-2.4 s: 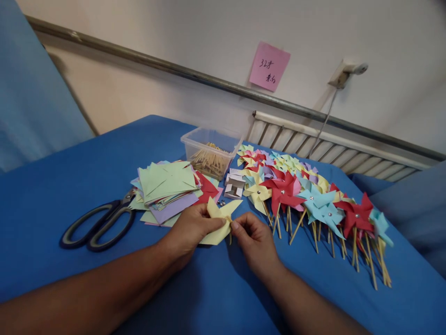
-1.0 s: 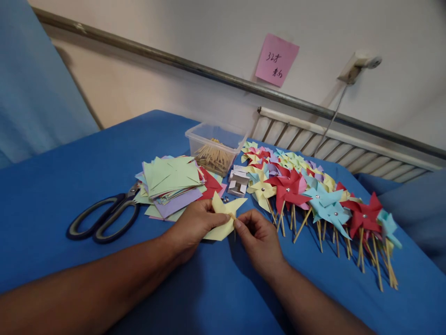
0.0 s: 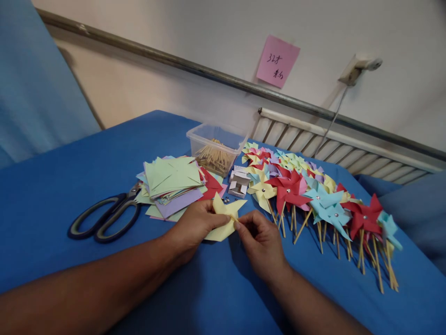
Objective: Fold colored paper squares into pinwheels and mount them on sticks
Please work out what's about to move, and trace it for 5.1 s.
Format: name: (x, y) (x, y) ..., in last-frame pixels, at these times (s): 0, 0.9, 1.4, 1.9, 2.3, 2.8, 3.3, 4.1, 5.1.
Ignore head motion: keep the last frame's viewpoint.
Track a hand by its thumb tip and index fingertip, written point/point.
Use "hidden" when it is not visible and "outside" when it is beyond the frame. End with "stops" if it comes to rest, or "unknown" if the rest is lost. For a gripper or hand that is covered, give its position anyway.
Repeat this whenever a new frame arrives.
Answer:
left hand: (235, 219)/(230, 216) (239, 220)/(232, 215) (239, 222)/(232, 213) (237, 217)/(232, 214) (238, 215)/(231, 216) (238, 214)/(230, 215) (237, 205)/(230, 216) (240, 211)/(234, 209) (237, 215)/(232, 211)

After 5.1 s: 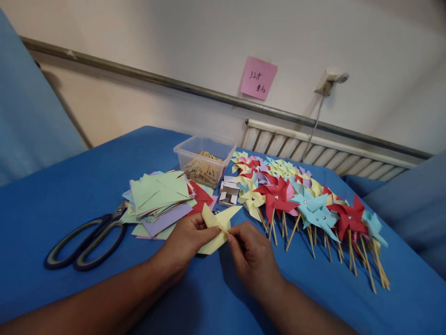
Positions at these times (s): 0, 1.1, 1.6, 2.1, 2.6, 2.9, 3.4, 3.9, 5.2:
right hand: (232, 237)/(226, 240) (231, 238)/(221, 232) (231, 240)/(221, 236) (231, 240)/(221, 234) (232, 241)/(221, 239) (232, 239)/(222, 238) (231, 239)/(222, 236) stops

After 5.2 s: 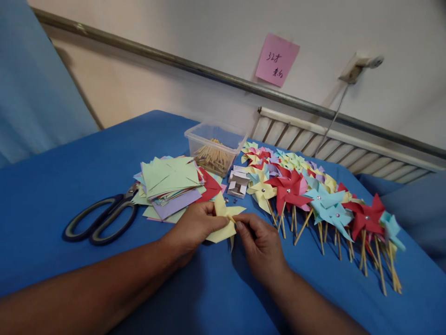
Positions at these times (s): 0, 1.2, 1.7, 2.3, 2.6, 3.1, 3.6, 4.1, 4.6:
right hand: (240, 225)/(231, 221) (240, 228)/(232, 225) (240, 230)/(231, 227) (240, 231)/(231, 231) (240, 230)/(232, 229) (240, 229)/(233, 228) (240, 228)/(235, 229) (240, 229)/(233, 228) (241, 228)/(234, 225)

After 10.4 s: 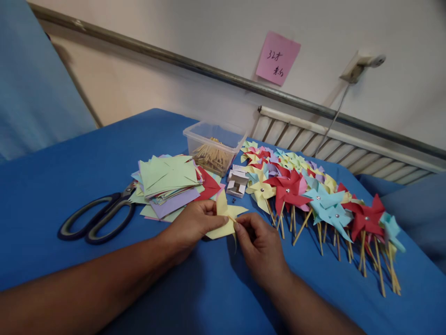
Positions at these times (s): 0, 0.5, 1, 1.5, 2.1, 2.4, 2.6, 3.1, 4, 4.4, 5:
left hand: (235, 220)/(229, 217) (236, 220)/(229, 217) (234, 221)/(228, 219) (233, 222)/(229, 219) (232, 221)/(227, 218) (233, 220)/(227, 219) (235, 216)/(228, 220) (236, 215)/(225, 223) (237, 217)/(228, 223) (238, 216)/(217, 223) (236, 219)/(222, 221)

